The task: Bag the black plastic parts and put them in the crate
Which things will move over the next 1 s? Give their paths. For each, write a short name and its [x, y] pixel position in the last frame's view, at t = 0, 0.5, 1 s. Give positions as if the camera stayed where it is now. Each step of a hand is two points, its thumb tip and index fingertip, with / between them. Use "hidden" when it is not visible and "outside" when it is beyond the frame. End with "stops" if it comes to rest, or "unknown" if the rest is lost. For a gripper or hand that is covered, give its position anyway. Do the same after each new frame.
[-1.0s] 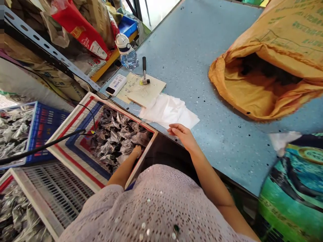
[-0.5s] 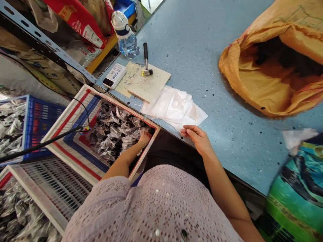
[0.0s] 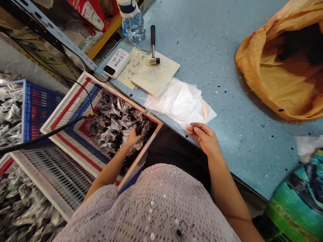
bagged black plastic parts: [137, 128] [142, 123] [149, 123]
left hand: [142, 134]/[138, 125] [145, 124]/[142, 118] [152, 127]/[153, 127]

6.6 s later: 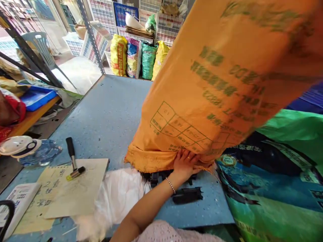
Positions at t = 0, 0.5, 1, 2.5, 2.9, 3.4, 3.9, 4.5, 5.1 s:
orange woven sack: [217, 87] [186, 82] [175, 107] [180, 106] stops
bunch of black plastic parts: [187, 196] [187, 196] [187, 196] [187, 196] [181, 197] [186, 230] [175, 216] [170, 200] [212, 230]
left hand: [201, 170]/[201, 154] [194, 120]/[188, 108] [170, 134]/[169, 128] [171, 152]/[174, 136] [167, 166]/[169, 156] [180, 208]/[177, 201] [166, 192]/[162, 185] [164, 184]/[156, 175] [176, 189]/[173, 172]

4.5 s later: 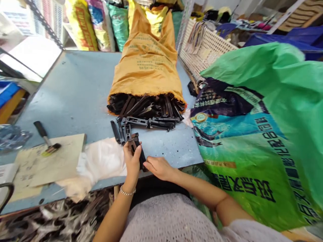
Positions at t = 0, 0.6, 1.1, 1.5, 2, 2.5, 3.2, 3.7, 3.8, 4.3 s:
bunch of black plastic parts: hidden hidden hidden hidden hidden hidden [149, 153] [134, 157] [139, 157] hidden
bunch of black plastic parts: hidden hidden hidden hidden [143, 152] [143, 155] [152, 150] [158, 146] stops
bunch of black plastic parts: hidden [148, 140] [136, 149] [154, 148] [154, 156] [154, 156] [154, 156] [156, 153] [157, 154] [169, 143]
bunch of black plastic parts: [137, 152] [165, 160] [165, 160] [165, 160] [165, 160] [165, 160] [165, 160] [163, 147] [164, 148] [180, 147]
left hand: [139, 146]/[133, 141] [148, 146]/[148, 135] [135, 146]/[143, 147] [158, 154]/[150, 144] [143, 146]/[145, 142] [147, 150]/[141, 144] [150, 146]/[148, 136] [138, 152]/[132, 142] [141, 152]/[135, 143] [143, 148]/[146, 145]
right hand: [143, 163]/[149, 169] [154, 134]/[151, 136] [142, 159]/[147, 162] [143, 125]/[141, 119] [141, 137]/[146, 136] [156, 134]/[156, 136] [152, 141]/[155, 143] [153, 158]/[153, 156] [160, 154]/[158, 146] [149, 172]/[156, 173]

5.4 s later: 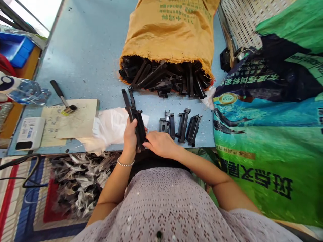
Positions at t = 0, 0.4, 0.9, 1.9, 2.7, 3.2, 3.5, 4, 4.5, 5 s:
bunch of black plastic parts: [138, 129] [158, 127] [151, 122] [98, 125] [111, 121] [112, 130] [115, 127] [86, 189] hidden hidden
bunch of black plastic parts: [164, 126] [164, 126] [164, 126] [164, 126] [164, 126] [164, 126] [164, 126] [162, 132] [138, 118] [108, 122]
small clear plastic bag: hidden hidden hidden [94, 137] [99, 133] [98, 127] [111, 122] [88, 187] hidden hidden
small clear plastic bag: hidden hidden hidden hidden hidden hidden hidden hidden [116, 128] [110, 132]
left hand: [134, 118]/[138, 118] [161, 120]/[157, 114] unknown
right hand: [143, 142]/[148, 139] [179, 127]/[175, 120] [155, 134]/[153, 127] [110, 128]/[110, 131] [118, 125]/[119, 127] [118, 130]/[117, 135] [121, 132]/[120, 135] [166, 125]/[154, 126] [147, 124]/[146, 122] [117, 125]/[119, 128]

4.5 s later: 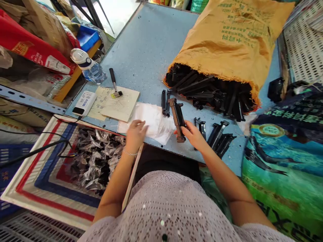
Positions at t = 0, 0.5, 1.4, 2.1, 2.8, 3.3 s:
bunch of black plastic parts: [177, 120] [151, 115] [154, 124] [152, 125] [92, 159] hidden
bunch of black plastic parts: [201, 128] [201, 128] [201, 128] [201, 128] [200, 134] [178, 120]
small clear plastic bag: [149, 122] [145, 123] [141, 121] [145, 119] [93, 158] hidden
left hand: [141, 128]/[142, 128] [144, 123]/[140, 123] [138, 124]/[140, 114] [145, 134]/[153, 124] [98, 157]/[97, 155] [156, 121]/[154, 123]
right hand: [181, 128]/[178, 125] [154, 119]/[153, 123] [159, 128]/[154, 128] [156, 126]/[153, 127] [203, 137]/[207, 136] [181, 126]/[178, 120]

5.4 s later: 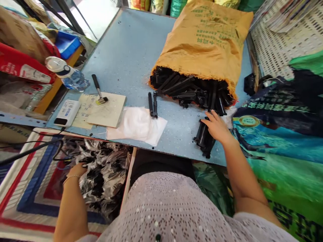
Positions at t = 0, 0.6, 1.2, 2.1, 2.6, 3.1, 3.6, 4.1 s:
bunch of black plastic parts: [203, 133] [149, 114] [136, 123] [122, 129] [77, 165] hidden hidden hidden
bunch of black plastic parts: [209, 145] [209, 145] [209, 145] [209, 145] [209, 145] [209, 145] [190, 136] [138, 118]
small clear plastic bag: [141, 124] [141, 124] [135, 124] [137, 121] [83, 163] hidden hidden hidden
right hand: [210, 127]/[201, 122] [157, 122]/[155, 121] [150, 128]/[146, 127] [142, 136]/[141, 128] [148, 138]/[145, 135] [210, 142]/[214, 147] [192, 141]/[194, 137] [140, 123]/[140, 123]

